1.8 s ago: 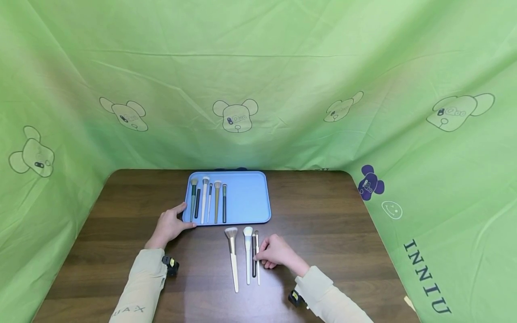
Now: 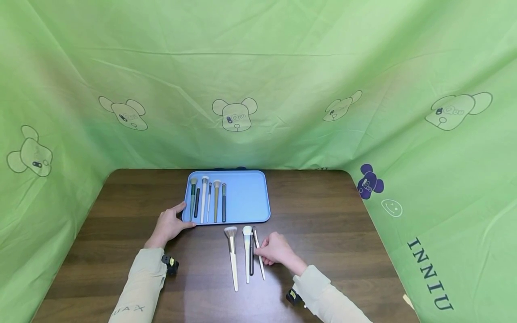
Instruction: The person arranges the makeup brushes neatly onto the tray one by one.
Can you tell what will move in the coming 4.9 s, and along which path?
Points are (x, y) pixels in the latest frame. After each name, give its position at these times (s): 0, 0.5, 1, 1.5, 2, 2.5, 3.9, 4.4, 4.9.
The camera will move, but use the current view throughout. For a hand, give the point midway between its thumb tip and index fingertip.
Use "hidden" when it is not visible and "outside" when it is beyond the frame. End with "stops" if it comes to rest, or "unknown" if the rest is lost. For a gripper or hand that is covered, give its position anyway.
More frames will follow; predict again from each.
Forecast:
thin white makeup brush with small dark tip: (259, 254) (261, 249) (261, 244) (259, 232) (255, 222) (249, 210) (233, 198) stops
right hand: (262, 256) (264, 252) (265, 247) (264, 235) (260, 226) (254, 214) (238, 201) (236, 204) (236, 205)

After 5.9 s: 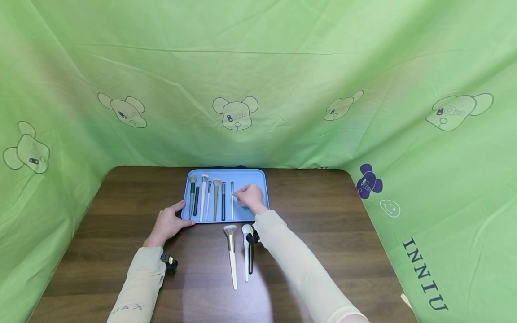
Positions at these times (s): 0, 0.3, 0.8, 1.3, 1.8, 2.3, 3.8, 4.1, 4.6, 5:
slim black makeup brush: (250, 254) (250, 254) (250, 254) (250, 254) (250, 254) (250, 254) (255, 249) (256, 243) (257, 235) (255, 228)
right hand: (239, 196) (241, 193) (245, 193) (253, 197) (259, 218) (261, 244) (259, 255) (261, 248) (262, 240) (260, 232)

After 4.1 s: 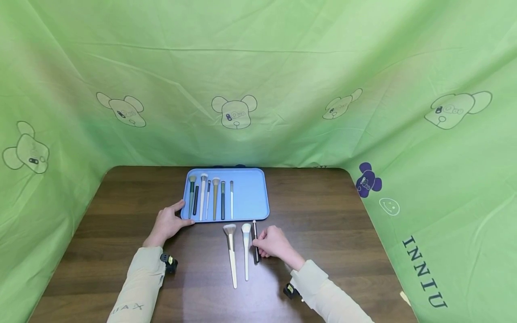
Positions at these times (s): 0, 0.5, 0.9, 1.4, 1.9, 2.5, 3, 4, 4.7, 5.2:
slim black makeup brush: (255, 241) (256, 234) (254, 226) (253, 216) (251, 201) (248, 190) (241, 189) (238, 199) stops
right hand: (260, 247) (261, 238) (260, 231) (257, 221) (255, 206) (252, 194) (246, 193) (242, 203) stops

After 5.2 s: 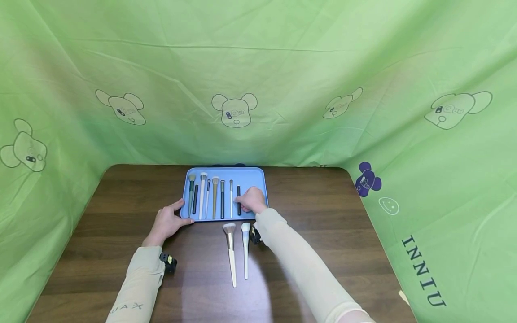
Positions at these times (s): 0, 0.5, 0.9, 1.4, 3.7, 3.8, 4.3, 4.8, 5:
right hand: (242, 204) (242, 204) (243, 205) (243, 204) (254, 228) (254, 234) (250, 252) stops

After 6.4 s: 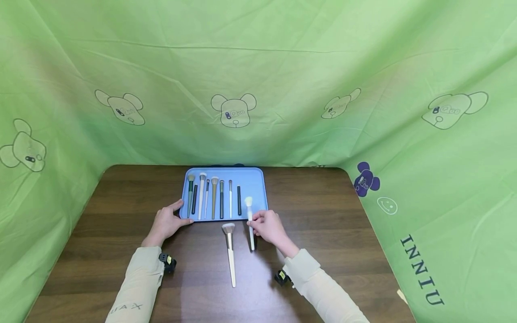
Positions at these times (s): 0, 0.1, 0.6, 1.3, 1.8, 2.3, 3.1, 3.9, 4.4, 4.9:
white makeup brush with fluffy white bristles: (250, 223) (250, 221) (252, 205) (251, 191) (249, 187) (248, 194) stops
right hand: (254, 225) (254, 223) (256, 207) (254, 190) (253, 187) (252, 195) (251, 197) (251, 196) (253, 189) (253, 186)

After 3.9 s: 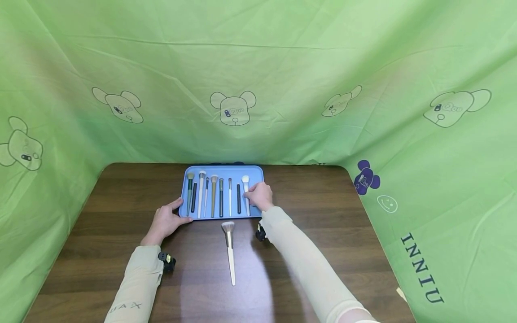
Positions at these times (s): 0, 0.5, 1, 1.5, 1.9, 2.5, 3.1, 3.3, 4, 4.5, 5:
right hand: (250, 195) (252, 187) (253, 184) (254, 189) (250, 200) (244, 221) (239, 238) (238, 247) (234, 259) (234, 259) (237, 253)

